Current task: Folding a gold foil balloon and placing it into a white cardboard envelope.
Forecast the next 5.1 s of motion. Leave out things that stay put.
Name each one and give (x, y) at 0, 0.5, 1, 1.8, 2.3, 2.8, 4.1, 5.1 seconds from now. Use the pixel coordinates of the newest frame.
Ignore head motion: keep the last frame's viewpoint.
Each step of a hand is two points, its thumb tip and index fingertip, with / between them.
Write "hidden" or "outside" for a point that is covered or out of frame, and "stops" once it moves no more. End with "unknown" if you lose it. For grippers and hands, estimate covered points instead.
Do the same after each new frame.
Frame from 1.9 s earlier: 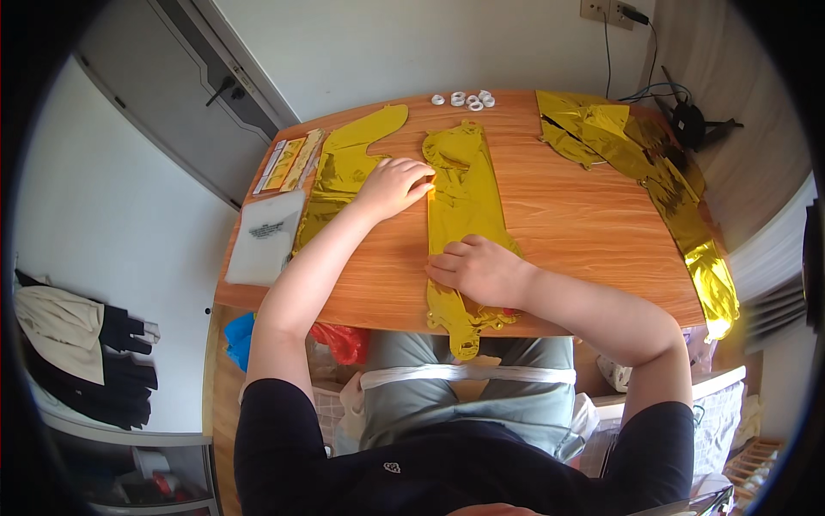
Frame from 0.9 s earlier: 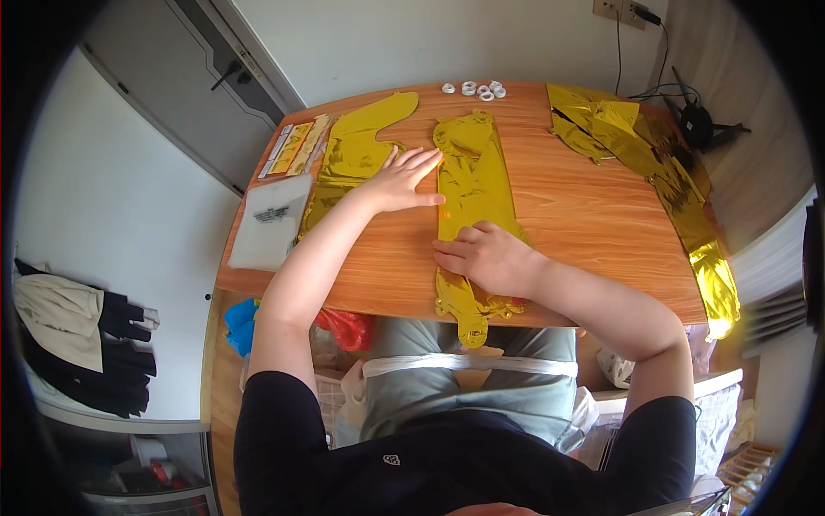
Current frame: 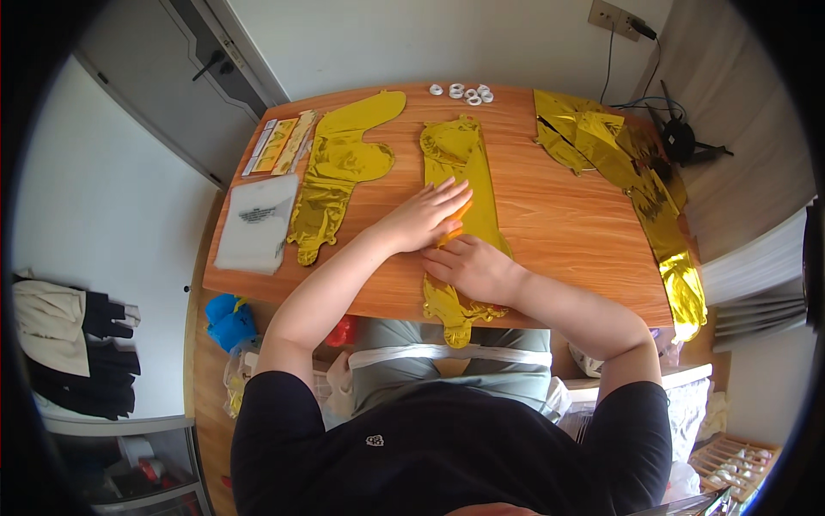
left hand: (460, 224)/(468, 187) (467, 248)/(473, 198) (472, 244)/(475, 198) (470, 267)/(479, 203) (470, 273)/(480, 202) unknown
right hand: (451, 278)/(429, 263) (476, 233)/(465, 216) (493, 210)/(488, 198) (491, 207)/(489, 187) (513, 255)/(521, 233) (507, 260)/(524, 227) (480, 274)/(470, 229) (489, 271)/(486, 230)

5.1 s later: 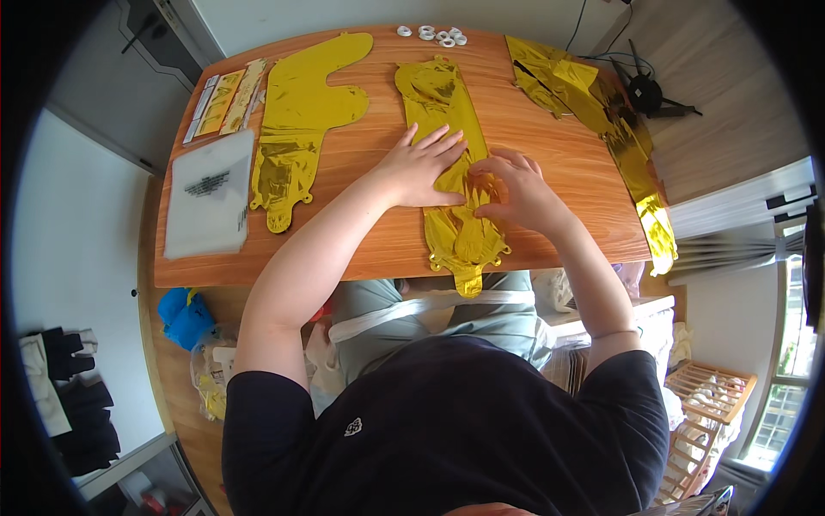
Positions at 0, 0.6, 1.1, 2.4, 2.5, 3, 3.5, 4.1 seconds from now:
gold foil balloon: (454, 165) (453, 166) (455, 165) (461, 196) stops
right hand: (481, 213)/(475, 171) (484, 236)/(470, 157) (518, 192)/(496, 181) (494, 222)/(486, 193) (492, 223)/(485, 188) (502, 237)/(502, 223) (504, 262)/(505, 231) (509, 270)/(502, 225)

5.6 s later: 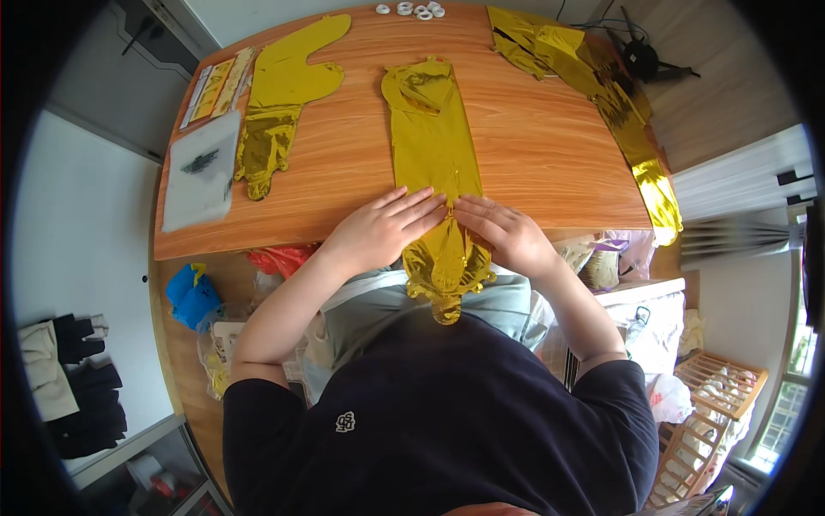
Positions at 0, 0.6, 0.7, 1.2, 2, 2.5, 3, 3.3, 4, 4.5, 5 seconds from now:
gold foil balloon: (437, 174) (439, 178) (441, 178) (439, 180) (439, 180) (439, 184) (442, 175) (440, 144) (434, 140) stops
left hand: (411, 231)/(441, 208) (410, 230)/(443, 208) (410, 231)/(443, 208) (413, 233)/(443, 210) (408, 231)/(442, 211) (406, 234)/(440, 212) (421, 216)/(441, 200) (419, 188)/(413, 166) (410, 203)/(380, 131) (405, 217)/(396, 151) (406, 215)/(403, 186)
right hand: (474, 238)/(459, 214) (491, 235)/(482, 221) (491, 237)/(482, 222) (484, 236)/(472, 219) (489, 235)/(475, 217) (474, 240)/(456, 222) (478, 217)/(464, 195) (465, 187)/(460, 178) (457, 182)/(459, 176) stops

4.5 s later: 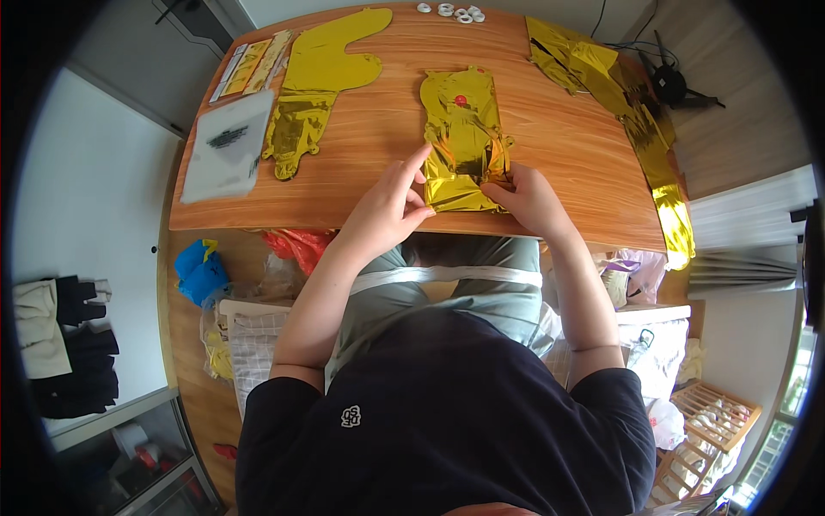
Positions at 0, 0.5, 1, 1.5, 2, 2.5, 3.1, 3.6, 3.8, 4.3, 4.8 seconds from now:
gold foil balloon: (463, 142) (462, 142) (461, 142) (459, 142) (463, 144) (465, 144) (464, 146) (482, 169) (485, 175) (482, 180) (482, 184)
left hand: (430, 214)/(428, 148) (431, 212)/(432, 183) (424, 223)/(431, 205) (433, 241)/(444, 211) (461, 257)/(464, 211) (459, 249)/(463, 211) (457, 244)/(462, 210) (429, 228)/(444, 212) (431, 234)/(444, 222) (435, 242)/(462, 193) (434, 237)/(463, 188)
right hand: (484, 186)/(489, 182) (485, 187)/(489, 179) (486, 187)/(492, 181) (485, 187)/(494, 182) (497, 196)/(499, 169) (508, 212)/(516, 191) (503, 232)/(505, 219) (516, 251)/(510, 246) (516, 254)/(513, 252) (516, 245)/(512, 224) (520, 229)/(511, 194)

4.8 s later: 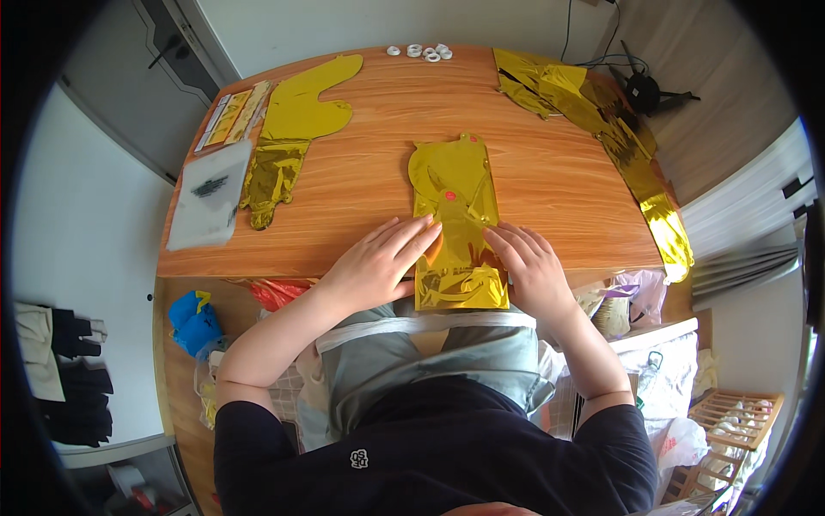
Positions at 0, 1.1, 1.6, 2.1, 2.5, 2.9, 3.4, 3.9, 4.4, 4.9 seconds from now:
gold foil balloon: (456, 222) (451, 238) (452, 239) (452, 238) (451, 244) (451, 243) (451, 245) (459, 205) (452, 199) (450, 200)
left hand: (413, 282)/(437, 227) (406, 272)/(430, 251) (408, 271)/(430, 253) (404, 262)/(427, 243) (409, 268)/(433, 250) (406, 268)/(432, 252) (407, 274)/(432, 254) (416, 241)/(410, 218) (414, 232)/(386, 167) (413, 249)/(387, 172)
right hand: (503, 265)/(488, 228) (499, 271)/(479, 242) (493, 270)/(476, 245) (495, 262)/(485, 239) (485, 267)/(479, 248) (484, 270)/(475, 249) (481, 274)/(464, 251) (485, 242)/(494, 202) (485, 223)/(513, 171) (485, 227)/(514, 172)

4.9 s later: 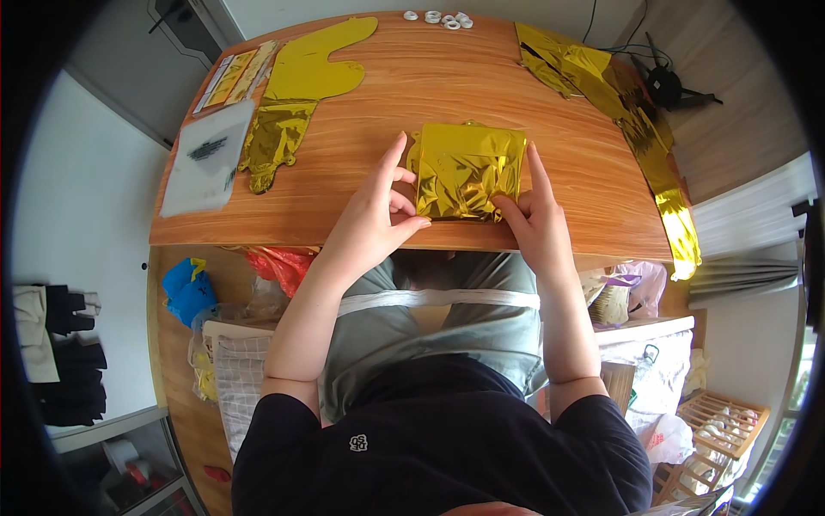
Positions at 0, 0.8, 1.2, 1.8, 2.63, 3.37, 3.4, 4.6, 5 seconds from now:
gold foil balloon: (467, 172) (459, 229) (456, 228) (456, 229) (459, 207) (462, 190) (462, 188) (459, 180) (459, 179)
left hand: (424, 221)/(401, 137) (410, 255)/(429, 234) (410, 255)/(426, 240) (411, 255)/(424, 242) (419, 243)/(432, 210) (416, 235)/(427, 210) (416, 231)/(417, 197) (452, 269)/(455, 221) (454, 264)/(456, 223)
right hand: (500, 203)/(535, 149) (499, 262)/(486, 240) (498, 260)/(487, 242) (500, 260)/(490, 245) (500, 255)/(497, 217) (500, 234)/(531, 171) (499, 231)/(535, 169) (492, 208)/(524, 158) (504, 230)/(516, 192)

